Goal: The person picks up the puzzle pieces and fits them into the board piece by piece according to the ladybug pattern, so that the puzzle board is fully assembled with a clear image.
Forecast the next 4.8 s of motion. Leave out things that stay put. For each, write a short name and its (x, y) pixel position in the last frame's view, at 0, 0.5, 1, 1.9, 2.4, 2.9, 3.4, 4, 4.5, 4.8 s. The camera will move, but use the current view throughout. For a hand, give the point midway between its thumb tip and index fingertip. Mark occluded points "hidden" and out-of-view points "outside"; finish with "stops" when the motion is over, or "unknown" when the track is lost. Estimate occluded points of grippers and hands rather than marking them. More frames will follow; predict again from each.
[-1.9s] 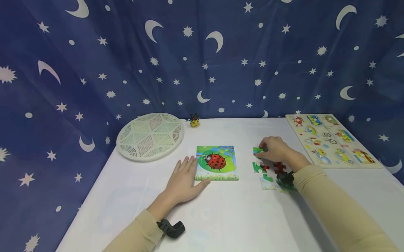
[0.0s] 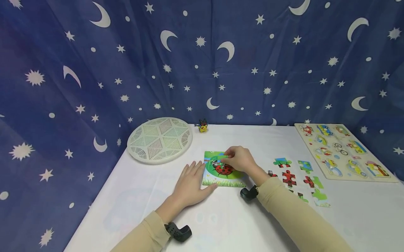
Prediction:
right hand: (223, 158) (215, 155) (215, 156) (222, 157) (247, 159) (262, 162) (280, 164) stops

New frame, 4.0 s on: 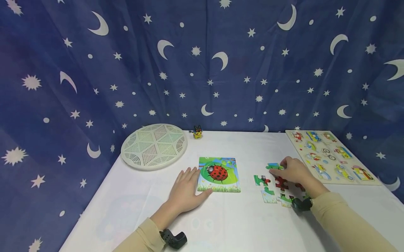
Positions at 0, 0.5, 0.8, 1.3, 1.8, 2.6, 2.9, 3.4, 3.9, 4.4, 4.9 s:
blue and green edge puzzle piece with red tab: (274, 167) (273, 166) (274, 166) (274, 163) (258, 162) (236, 163) (229, 163) (222, 162) (218, 163) stops
right hand: (276, 169) (276, 168) (275, 169) (274, 165) (258, 161) (237, 160) (232, 160) (225, 161) (221, 161) stops

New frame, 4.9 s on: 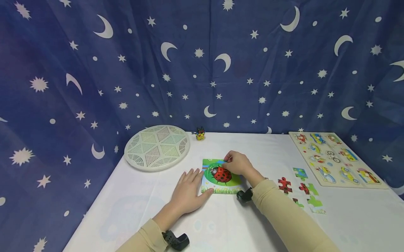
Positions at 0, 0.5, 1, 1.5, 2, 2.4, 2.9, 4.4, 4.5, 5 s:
blue corner puzzle piece with green leaves: (300, 173) (300, 173) (300, 173) (300, 173) (300, 173) hidden hidden (300, 170) (298, 169) (281, 166)
right hand: (223, 163) (222, 163) (219, 165) (218, 165) (246, 157) (265, 158) (279, 163) (300, 173) (298, 171) (282, 163)

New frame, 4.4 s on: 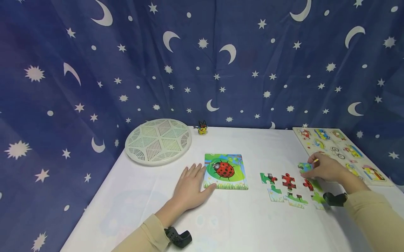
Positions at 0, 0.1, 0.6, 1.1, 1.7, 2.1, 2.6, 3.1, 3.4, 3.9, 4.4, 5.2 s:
blue corner puzzle piece with green leaves: (305, 167) (303, 166) (286, 162) (270, 161) (254, 165) (246, 165) (240, 163) (236, 161) stops
right hand: (305, 170) (303, 168) (287, 159) (272, 158) (256, 162) (248, 162) (243, 162) (239, 160) (238, 160) (237, 161) (236, 161) (251, 166)

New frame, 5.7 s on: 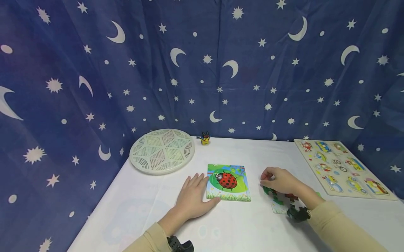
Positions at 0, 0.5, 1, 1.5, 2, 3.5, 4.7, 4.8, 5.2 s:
green puzzle piece with ladybug head: (269, 190) (269, 188) (268, 189) (267, 188) (261, 185) (230, 177) (216, 179) stops
right hand: (260, 182) (264, 189) (264, 192) (264, 191) (259, 184) (231, 175) (221, 177) stops

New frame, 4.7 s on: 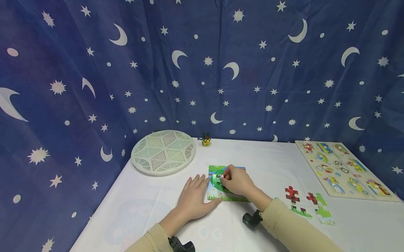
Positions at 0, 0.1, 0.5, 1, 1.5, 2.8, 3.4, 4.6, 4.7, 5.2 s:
red black-spotted puzzle piece: (292, 194) (292, 194) (292, 194) (292, 194) (292, 194) hidden hidden (292, 192) (291, 191) (289, 185)
right hand: (222, 178) (222, 177) (221, 178) (221, 179) (226, 177) (255, 176) (270, 179) (290, 194) (290, 195) (287, 189)

